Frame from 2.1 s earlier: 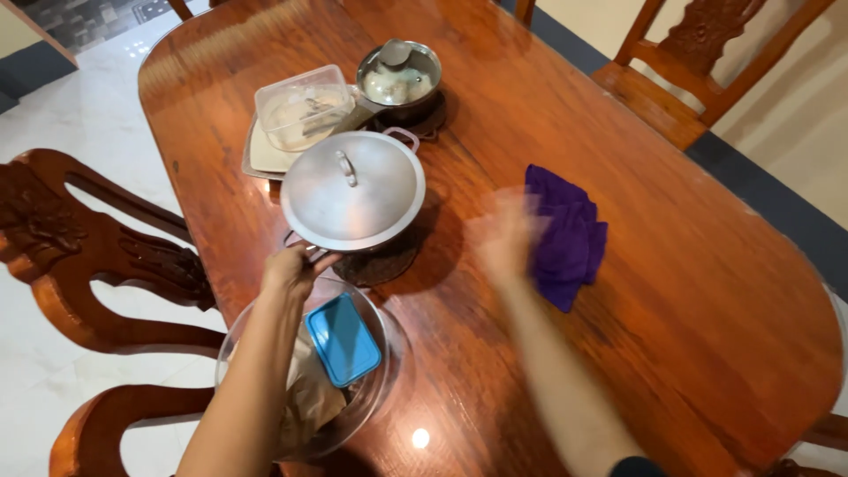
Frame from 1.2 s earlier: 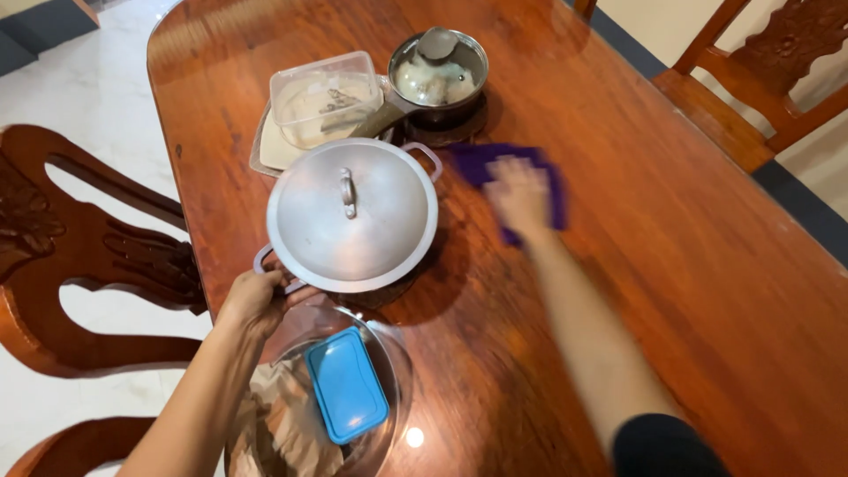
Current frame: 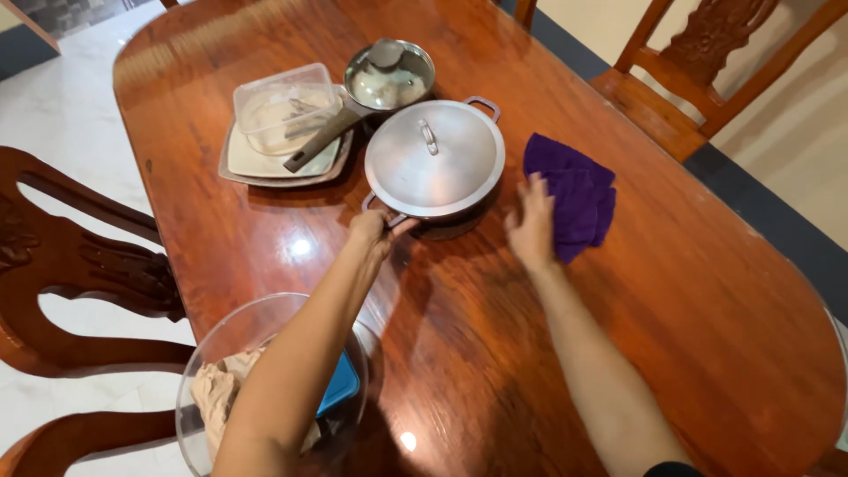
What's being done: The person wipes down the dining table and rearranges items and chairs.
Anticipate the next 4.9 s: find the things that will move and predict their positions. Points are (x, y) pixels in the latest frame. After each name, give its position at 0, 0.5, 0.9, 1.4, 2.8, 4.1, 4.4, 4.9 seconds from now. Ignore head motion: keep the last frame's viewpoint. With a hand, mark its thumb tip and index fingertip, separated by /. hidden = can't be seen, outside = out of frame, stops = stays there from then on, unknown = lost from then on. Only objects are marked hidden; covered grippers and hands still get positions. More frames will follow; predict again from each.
purple cloth: (572, 196) (566, 195) (553, 226) (368, 272) (565, 402) outside outside outside
aluminum pot with lid: (435, 160) (438, 177) (424, 174) stops
clear bowl with paper bag and blue-lidded box: (272, 387) (272, 387) (272, 387) (282, 378) (470, 298) stops
left hand: (389, 214)/(393, 202) (391, 224)/(393, 208) (263, 225)/(257, 210) (195, 368)/(222, 368) (399, 278)/(417, 282) outside outside outside
right hand: (501, 211)/(517, 180) (533, 195)/(547, 163) (521, 225)/(537, 199) (345, 283)/(343, 247) (531, 387)/(564, 361) outside outside outside/(573, 476)

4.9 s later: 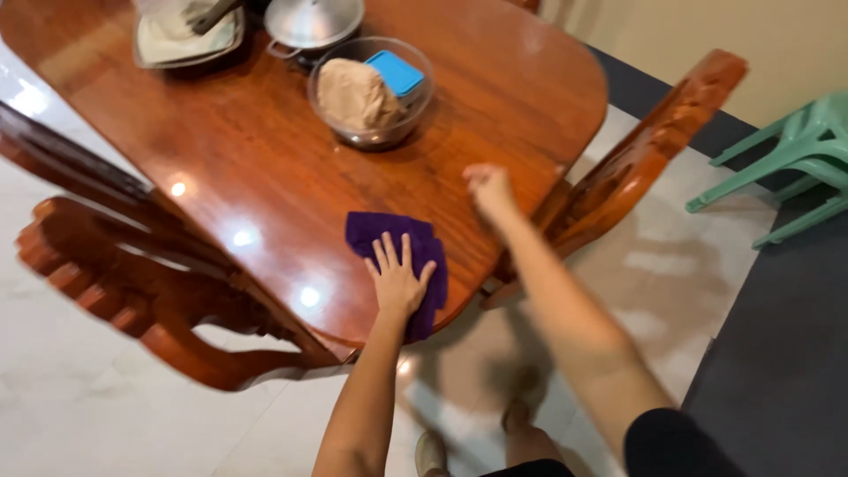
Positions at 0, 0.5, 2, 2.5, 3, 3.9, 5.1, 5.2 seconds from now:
purple cloth: (400, 269) (505, 172) (525, 45) (472, 10) (457, 80) (391, 26) (406, 13) outside
left hand: (434, 258)/(403, 231) (545, 185)/(515, 158) (472, 56)/(467, 60) (441, 78)/(434, 85) (416, 83)/(411, 88) (347, 19)/(344, 27) (378, 9)/(368, 19) (365, 5)/(353, 16)
right hand: (462, 182)/(457, 179) (638, 44)/(633, 41) (516, 63)/(494, 44) (465, 23)/(447, 20) (451, 87)/(434, 88) (379, 30)/(366, 30) (413, 28)/(387, 22) (385, 12)/(359, 2)

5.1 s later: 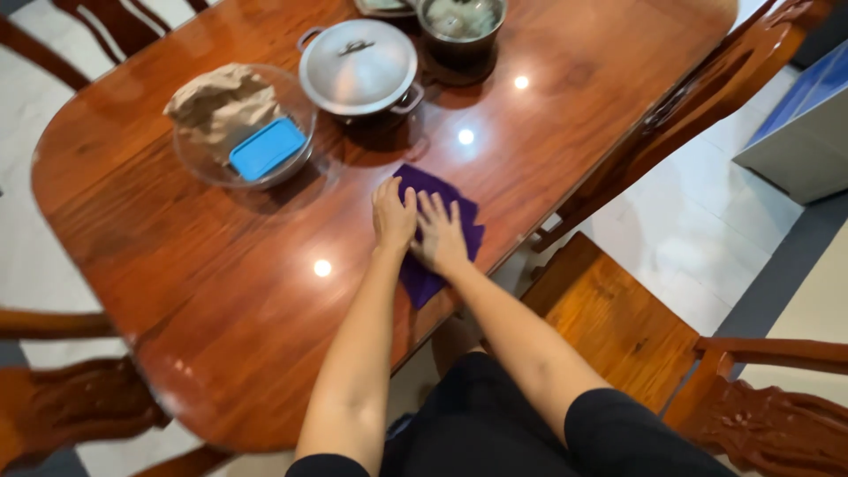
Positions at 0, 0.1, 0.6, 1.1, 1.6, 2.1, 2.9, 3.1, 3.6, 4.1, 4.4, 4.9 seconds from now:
purple cloth: (435, 232) (459, 200) (591, 62) (517, 38) (581, 33) (627, 19) (466, 94) (490, 47) (533, 83) (623, 32) (606, 34) (542, 28)
saucepan with glass lid: (461, 19) (461, 19) (461, 19) (458, 19) (540, 11) outside outside outside outside outside outside (508, 29)
dark wire trivet: (458, 66) (458, 66) (458, 66) (459, 70) (536, 67) (552, 44) (552, 44) (552, 44) (552, 44) (555, 32) (552, 54) (515, 92)
left hand: (409, 187)/(398, 175) (425, 173)/(412, 159) (435, 63)/(413, 66) (411, 64)/(410, 65) (489, 62)/(482, 60) (522, 45)/(509, 42) (450, 39)/(434, 32) (455, 40)/(443, 33) (482, 34)/(481, 30) (517, 46)/(501, 39) (519, 50)/(507, 44) (498, 116)/(490, 120)
right hand: (404, 239)/(407, 203) (427, 202)/(435, 167) (560, 58)/(577, 32) (496, 53)/(488, 30) (565, 42)/(563, 16) (601, 19)/(612, 5) (445, 97)/(436, 71) (470, 45)/(471, 22) (520, 85)/(518, 66) (616, 11)/(612, 14) (605, 6)/(581, 13) (535, 13)/(516, 16)

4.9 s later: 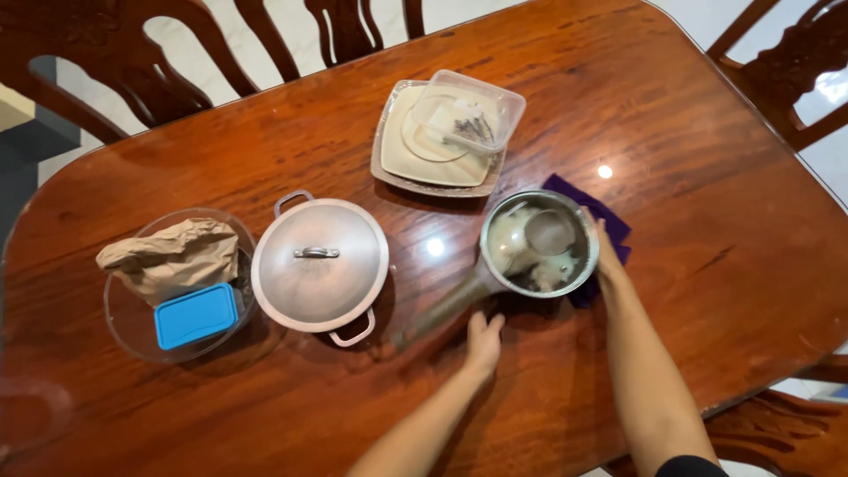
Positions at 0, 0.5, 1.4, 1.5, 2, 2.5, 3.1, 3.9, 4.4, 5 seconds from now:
purple cloth: (594, 232) (560, 273) (569, 223) (644, 200) (622, 168) (534, 133) (762, 277) (703, 367) (413, 468) (378, 453)
saucepan with glass lid: (539, 244) (455, 256) stops
clear plastic food container: (469, 117) (469, 117) (454, 125) (443, 128) (442, 128) (442, 130) (442, 130) (442, 130) hidden hidden
dark wire trivet: (533, 294) (489, 292) (489, 292) (489, 292) (489, 292) (489, 292) (489, 292) (489, 292) hidden hidden
left hand: (501, 316)/(496, 309) (478, 366)/(483, 353) (399, 119)/(403, 122) (391, 122)/(393, 123) (393, 101)/(381, 107) (432, 35)/(424, 31) (468, 61)/(463, 61) (511, 167)/(507, 158) (261, 348)/(264, 335) (189, 405)/(196, 394)
right hand: (591, 214)/(571, 204) (531, 267)/(527, 254) (561, 212)/(558, 197) (617, 184)/(623, 174) (605, 161)/(610, 143) (516, 128)/(521, 110) (739, 254)/(764, 254) (676, 331)/(717, 328) (378, 430)/(416, 410) (359, 419)/(371, 392)

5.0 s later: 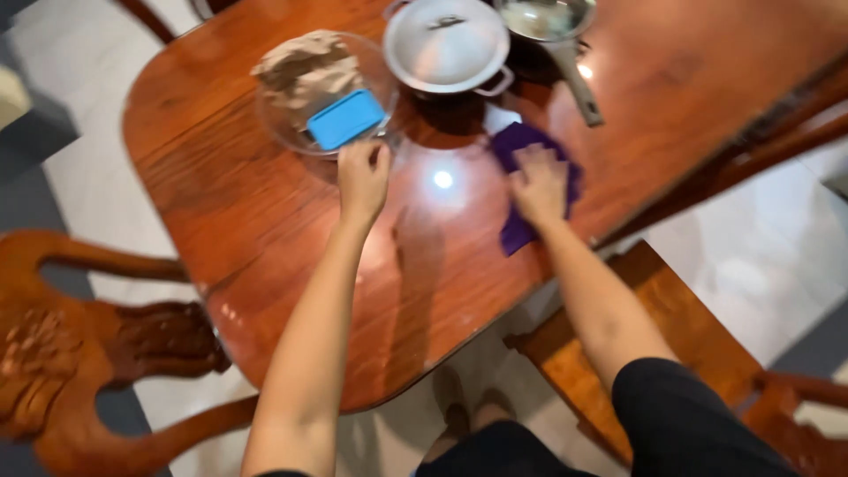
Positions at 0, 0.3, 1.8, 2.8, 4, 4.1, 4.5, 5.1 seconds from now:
purple cloth: (534, 183) (479, 202) (488, 215) stops
carved wooden chair: (722, 397) (722, 397) outside outside outside outside outside outside
left hand: (385, 147)/(384, 146) (372, 213)/(367, 208) outside outside (751, 299)/(714, 315) (722, 301)/(691, 313) (723, 371)/(692, 367) (847, 117)/(777, 148)
right hand: (501, 180)/(505, 156) (447, 197)/(462, 167) outside outside outside outside outside outside

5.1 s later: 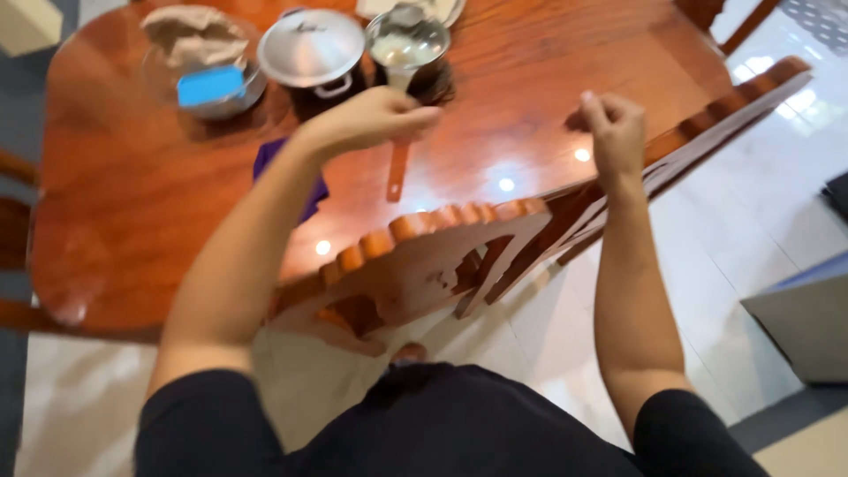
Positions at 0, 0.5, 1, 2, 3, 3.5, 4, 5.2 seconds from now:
purple cloth: (286, 178) (286, 178) (286, 178) (281, 182) (118, 194) (137, 141) (135, 90) (245, 84)
carved wooden chair: (689, 159) (657, 158) (641, 175) hidden hidden hidden hidden hidden
left hand: (438, 120)/(422, 148) (647, 179)/(643, 138) (582, 179)/(576, 146) (98, 287)/(97, 282) outside outside (50, 50)/(62, 52) outside
right hand: (590, 95)/(576, 115) (750, 54)/(751, 67) (723, 72)/(719, 75) (240, 164)/(263, 135) (77, 205)/(98, 171) (95, 142)/(117, 120) (92, 85)/(122, 65) (235, 40)/(246, 53)

